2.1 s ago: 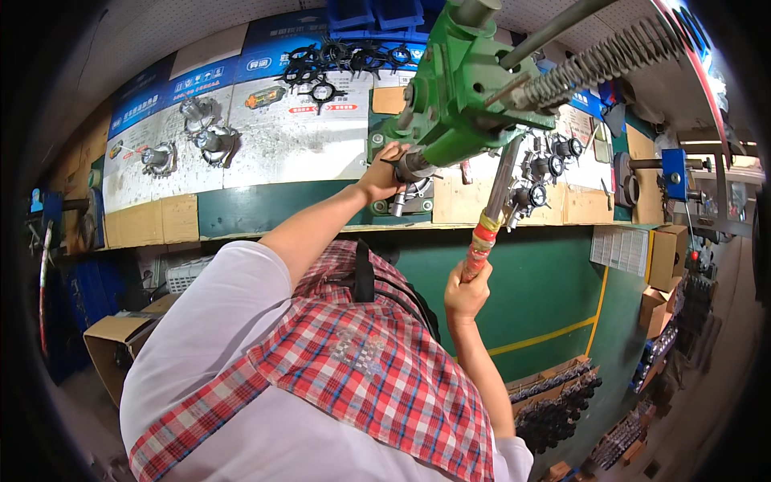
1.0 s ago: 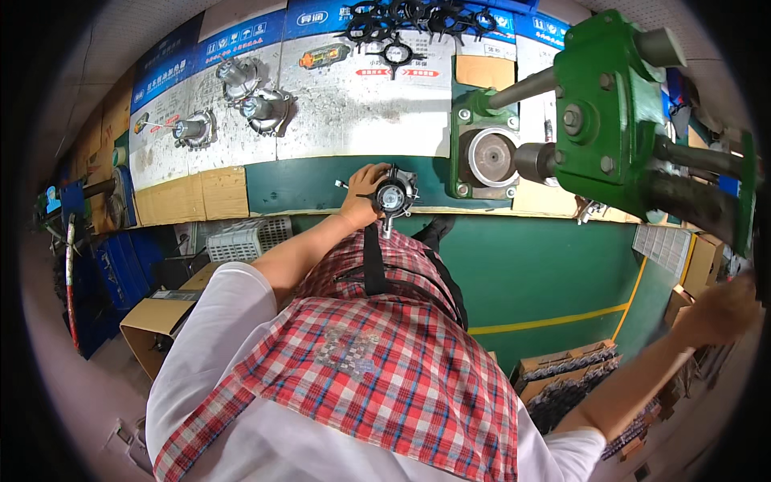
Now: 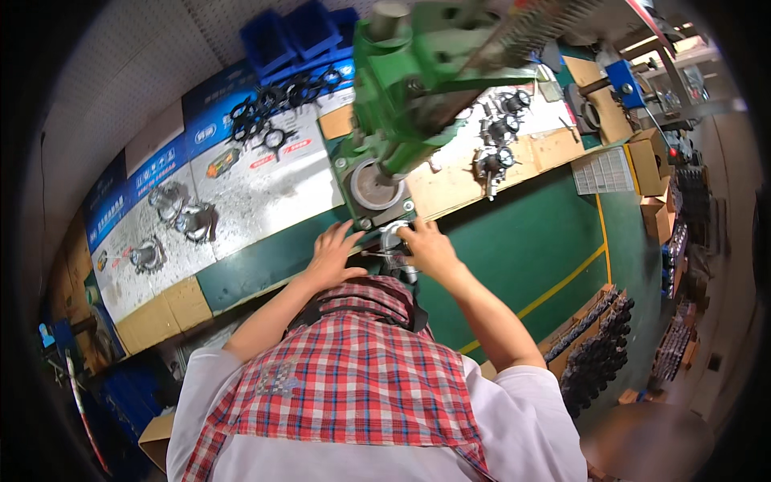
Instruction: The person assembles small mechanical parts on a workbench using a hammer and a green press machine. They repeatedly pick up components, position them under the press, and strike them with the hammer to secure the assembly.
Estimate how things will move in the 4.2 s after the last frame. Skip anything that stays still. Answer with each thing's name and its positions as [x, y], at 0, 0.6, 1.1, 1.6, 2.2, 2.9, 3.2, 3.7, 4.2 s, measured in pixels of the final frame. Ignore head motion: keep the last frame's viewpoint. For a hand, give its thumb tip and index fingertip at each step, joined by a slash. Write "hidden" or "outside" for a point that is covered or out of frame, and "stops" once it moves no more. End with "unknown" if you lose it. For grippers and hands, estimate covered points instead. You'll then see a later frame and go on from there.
metal housing with black ring fitted: [395, 245] [515, 173] [495, 137] hidden hidden hidden hidden hidden hidden
silver metal motor housing: [194, 222] [194, 222] [194, 222] [200, 226] [289, 228] [291, 227] [312, 239] stops
black plastic ring with prongs: [273, 139] [273, 139] [273, 139] [273, 139] [285, 153] [317, 182] [333, 230] [302, 243] [305, 242]
left hand: [359, 270]/[357, 234] [294, 300]/[280, 284] [301, 303]/[288, 283] [193, 228]/[192, 213] [300, 257]/[283, 237] [302, 232]/[284, 222] [318, 252]/[304, 231] [303, 251]/[303, 236] [305, 253]/[304, 229]
right hand: [409, 257]/[401, 231] [500, 181]/[500, 160] [490, 144]/[490, 119] [432, 235]/[429, 227] [287, 152]/[297, 149] [326, 179]/[335, 175] [336, 232]/[341, 219] [314, 248]/[319, 223] [311, 241]/[308, 220]

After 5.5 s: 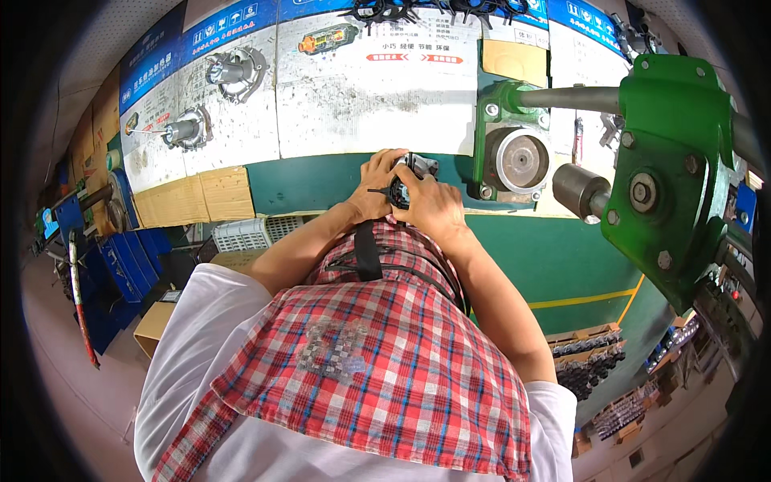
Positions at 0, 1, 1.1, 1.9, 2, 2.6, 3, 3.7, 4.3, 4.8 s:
press lever with red taped handle: hidden hidden hidden hidden [716, 379] [625, 343] [607, 305] hidden hidden hidden
silver metal motor housing: [410, 183] [412, 178] [433, 168] [519, 155] [521, 157] [520, 159] [518, 161] [481, 171] [416, 191] [481, 218]
black plastic ring with prongs: [402, 190] [414, 181] [432, 166] [517, 138] [520, 140] [519, 143] [515, 146] [483, 170] [413, 197] [473, 231]
left hand: [405, 201]/[412, 167] [407, 196]/[409, 154] [435, 185]/[428, 141] [516, 158]/[519, 136] [520, 160]/[525, 138] [515, 164]/[526, 136] [516, 169]/[530, 137] [464, 184]/[483, 148] [405, 209]/[413, 174] [453, 248]/[472, 198]
right hand: [394, 209]/[403, 173] [413, 217]/[433, 161] [490, 216]/[512, 182] unknown

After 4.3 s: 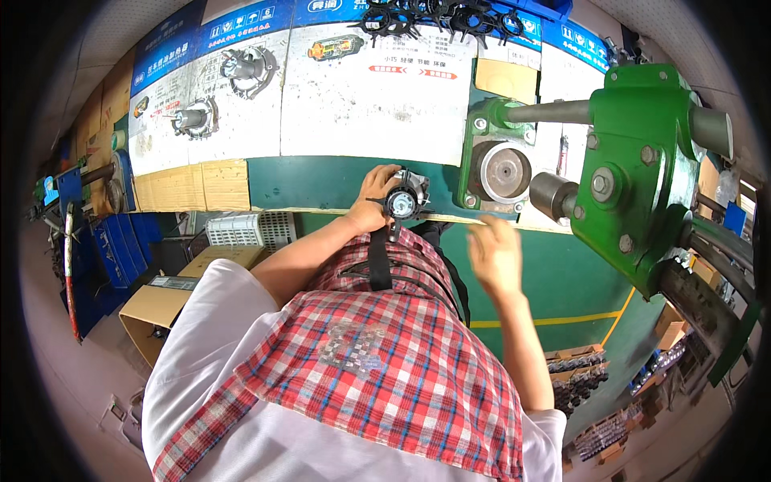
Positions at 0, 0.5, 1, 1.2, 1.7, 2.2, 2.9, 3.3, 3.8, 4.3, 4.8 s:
silver metal motor housing: [405, 198] [464, 225] [586, 195] [590, 202] hidden hidden hidden hidden hidden hidden hidden
silver metal motor housing: [248, 70] [248, 70] [248, 70] [248, 70] [260, 79] [332, 150] [379, 185] stops
black plastic ring with prongs: [401, 202] [455, 236] [588, 192] hidden hidden hidden hidden hidden hidden hidden hidden
black plastic ring with prongs: [385, 22] [385, 22] [385, 22] [385, 22] [385, 22] [383, 32] [427, 150] [420, 190] [372, 193] stops
left hand: [393, 214]/[403, 181] [436, 253]/[457, 207] [391, 194]/[384, 167] [310, 121]/[303, 101] [251, 93]/[251, 74] [343, 177]/[333, 148] [370, 205]/[367, 161] [370, 199]/[379, 169] [366, 192]/[382, 165] [368, 197]/[384, 168] [369, 208]/[385, 168]
right hand: [472, 238]/[476, 230] [467, 251]/[468, 220] [601, 198]/[608, 180] [592, 211]/[604, 202] [423, 207]/[425, 199] [385, 48]/[382, 60] [443, 148]/[455, 148] [432, 177]/[448, 177] [382, 195]/[397, 174] [387, 191]/[397, 169] [364, 207]/[376, 177]

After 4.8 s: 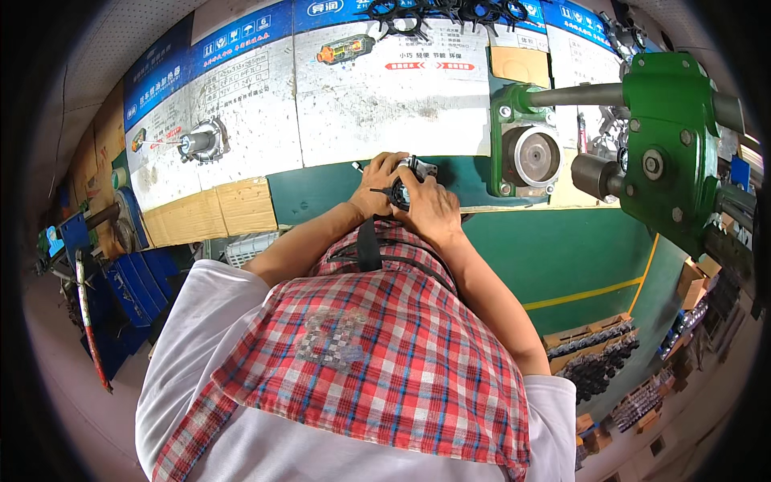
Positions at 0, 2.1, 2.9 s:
silver metal motor housing: [410, 183] [530, 161] [540, 167]
black plastic ring with prongs: [402, 192] [530, 142] [538, 153]
left hand: [398, 209]/[410, 166] [521, 156]/[527, 129] [536, 169]/[540, 137]

